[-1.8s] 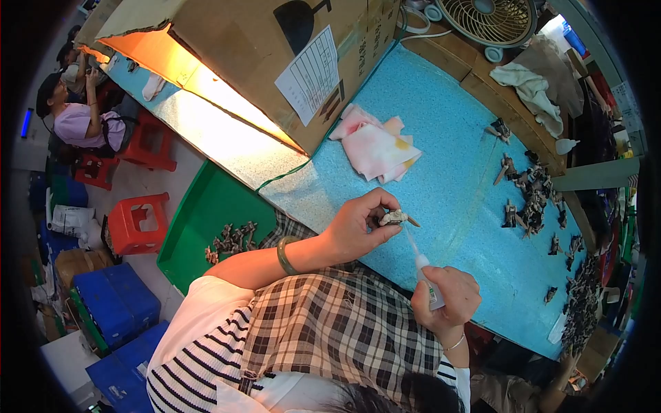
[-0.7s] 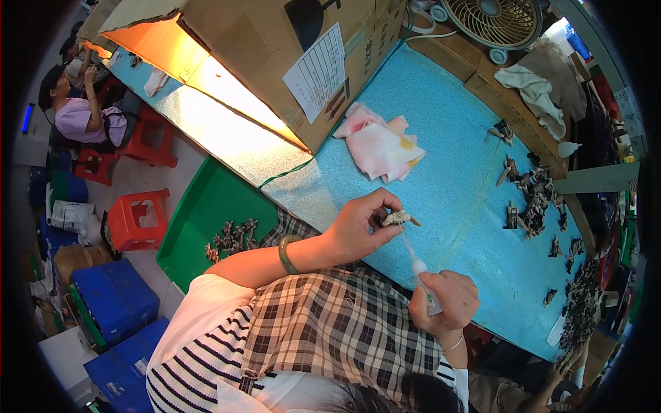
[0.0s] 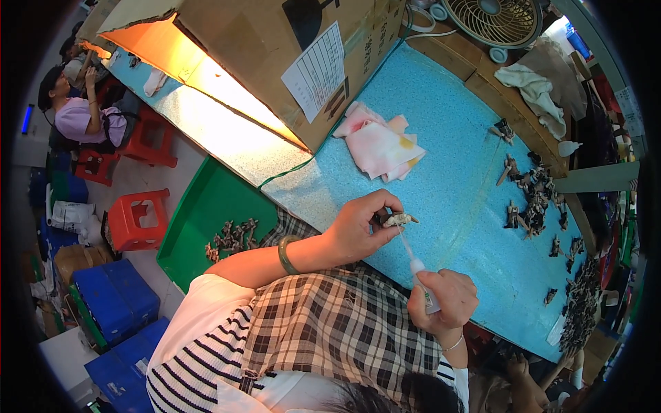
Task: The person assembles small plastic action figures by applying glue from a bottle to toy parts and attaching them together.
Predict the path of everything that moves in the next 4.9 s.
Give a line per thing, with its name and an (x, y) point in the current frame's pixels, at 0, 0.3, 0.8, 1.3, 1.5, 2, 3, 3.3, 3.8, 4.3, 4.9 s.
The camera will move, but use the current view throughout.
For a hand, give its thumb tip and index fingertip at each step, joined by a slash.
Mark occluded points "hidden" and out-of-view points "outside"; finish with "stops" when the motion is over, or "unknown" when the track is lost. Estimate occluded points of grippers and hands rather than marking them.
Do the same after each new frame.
small plastic action figure: (393, 219) (392, 217) (392, 218) (393, 215) (393, 215) (391, 215) (391, 215) (391, 216) (389, 218) (392, 214) (370, 208)
small translucent glue bottle: (423, 283) (427, 286) (431, 281) (428, 285) (425, 285) (426, 285) (425, 284) (423, 285) (420, 283) (452, 283) (496, 177)
left hand: (395, 231)/(398, 213) (394, 230)/(396, 211) (398, 227)/(395, 211) (395, 230)/(397, 211) (395, 231)/(397, 213) (394, 230)/(395, 212) (393, 230)/(394, 210) (394, 231)/(396, 212) (393, 232)/(394, 213) (395, 229)/(397, 210) (376, 216)/(375, 200)
right hand: (420, 286)/(423, 274) (422, 288)/(426, 276) (424, 284)/(430, 272) (423, 288)/(428, 275) (421, 287)/(425, 275) (421, 287)/(425, 275) (420, 286)/(425, 274) (419, 287)/(424, 275) (418, 286)/(423, 274) (443, 279)/(456, 264) (486, 180)/(495, 165)

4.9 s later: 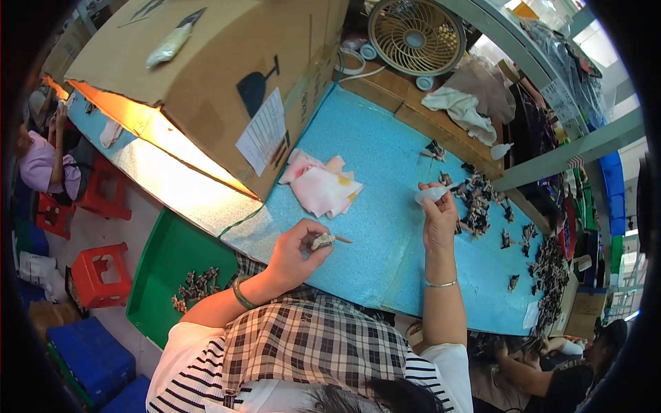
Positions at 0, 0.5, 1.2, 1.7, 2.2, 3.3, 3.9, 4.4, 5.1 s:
small plastic action figure: (321, 242) (279, 247) (175, 278) (181, 302) (191, 282) (366, 271) (372, 270) (373, 268) (377, 266)
small translucent glue bottle: (432, 194) (414, 177) stops
small gray figure head piece: hidden hidden hidden hidden (196, 102) (377, 274) (382, 269) stops
left hand: (328, 248)/(324, 234) (288, 252)/(280, 238) (185, 279)/(173, 272) (188, 300)/(179, 297) (200, 282)/(189, 275) (367, 278)/(371, 263) (371, 278)/(374, 262) (371, 274)/(374, 260) (373, 275)/(381, 259)
right hand: (424, 198)/(431, 183) (420, 197)/(430, 178) (212, 142)/(209, 124) (240, 81)/(246, 84) (189, 99)/(193, 92) (384, 285)/(383, 278) (388, 280)/(386, 274) (389, 282)/(386, 274) (394, 271)/(395, 266)

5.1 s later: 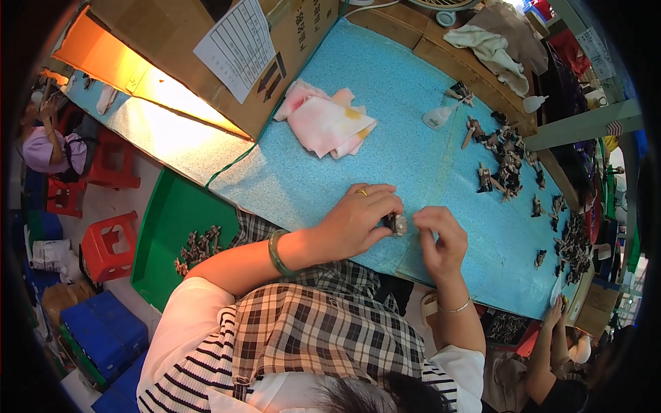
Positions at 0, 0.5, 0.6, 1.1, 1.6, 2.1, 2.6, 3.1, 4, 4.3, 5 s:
small plastic action figure: (393, 222) (396, 223) (397, 224) (395, 219) (393, 211) (389, 217) (389, 212) (386, 208) (389, 215) (392, 220) (385, 208)
small gray figure head piece: (401, 224) (403, 223) (404, 223) (405, 219) (402, 200) (397, 206) (397, 203) (393, 203) (395, 212) (395, 217) (393, 208)
left hand: (388, 233)/(398, 213) (393, 231)/(395, 216) (393, 232)/(395, 217) (392, 229)/(400, 211) (384, 213)/(397, 200) (381, 217)/(392, 207) (381, 213)/(391, 204) (378, 214)/(387, 202) (375, 216)/(387, 200) (380, 220)/(391, 199) (384, 217)/(389, 199)
right hand: (413, 230)/(414, 223) (408, 221)/(409, 219) (408, 221)/(410, 220) (412, 218)/(410, 212) (413, 221)/(408, 205) (412, 227)/(401, 210) (412, 225)/(405, 208) (408, 227)/(404, 202) (402, 234)/(408, 203) (399, 233)/(405, 203) (396, 228)/(404, 200)

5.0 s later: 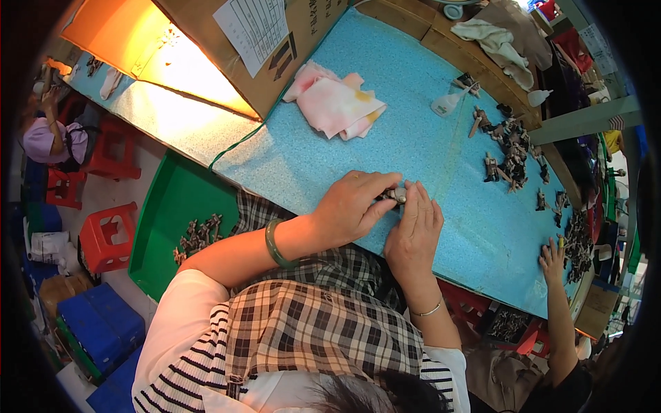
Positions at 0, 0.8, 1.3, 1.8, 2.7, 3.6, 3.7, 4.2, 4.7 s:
small plastic action figure: (393, 194) (388, 199) (390, 199) (387, 204) (363, 195) (366, 200) (366, 200) (370, 202) (373, 203)
small gray figure head piece: (401, 194) (399, 200) (400, 199) (390, 203) hidden (371, 200) (371, 200) (375, 201) (376, 202)
left hand: (392, 202)/(397, 183) (388, 199)/(396, 192) (390, 201)/(397, 192) (377, 209)/(395, 185) (354, 193)/(367, 180) (354, 196)/(373, 187) (354, 197)/(374, 187) (357, 200)/(378, 188) (358, 201)/(381, 187)
right hand: (403, 216)/(412, 186) (402, 218)/(411, 188) (400, 222)/(413, 190) (381, 213)/(401, 186) (376, 209)/(392, 197) (376, 211)/(390, 200) (375, 211)/(390, 199) (376, 212)/(391, 200) (381, 212)/(395, 200)

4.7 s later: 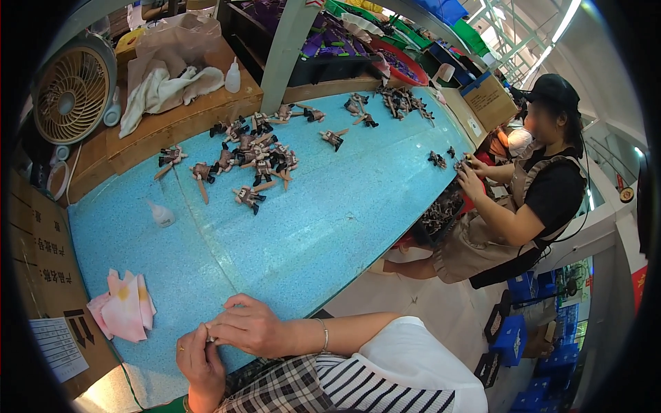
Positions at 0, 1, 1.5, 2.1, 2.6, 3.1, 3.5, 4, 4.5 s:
small plastic action figure: (210, 341) (212, 337) (212, 337) (208, 336) (200, 332) (199, 325) (208, 319) (194, 325) (203, 313)
small gray figure head piece: (211, 338) (214, 335) (213, 333) (209, 333) (205, 326) (201, 319) (207, 309) (190, 308) (204, 295)
left hand: (207, 341)/(201, 325) (212, 340)/(206, 326) (210, 339)/(204, 324) (206, 337)/(200, 322) (201, 331)/(194, 317) (198, 326)/(190, 311) (198, 319)/(190, 301) (178, 308)/(201, 316) (190, 294)/(216, 306)
right hand: (219, 342)/(213, 329) (221, 339)/(216, 326) (219, 339)/(214, 326) (218, 340)/(211, 326) (213, 337)/(206, 323) (212, 334)/(209, 321) (222, 330)/(214, 314) (199, 301)/(192, 292) (206, 301)/(199, 296)

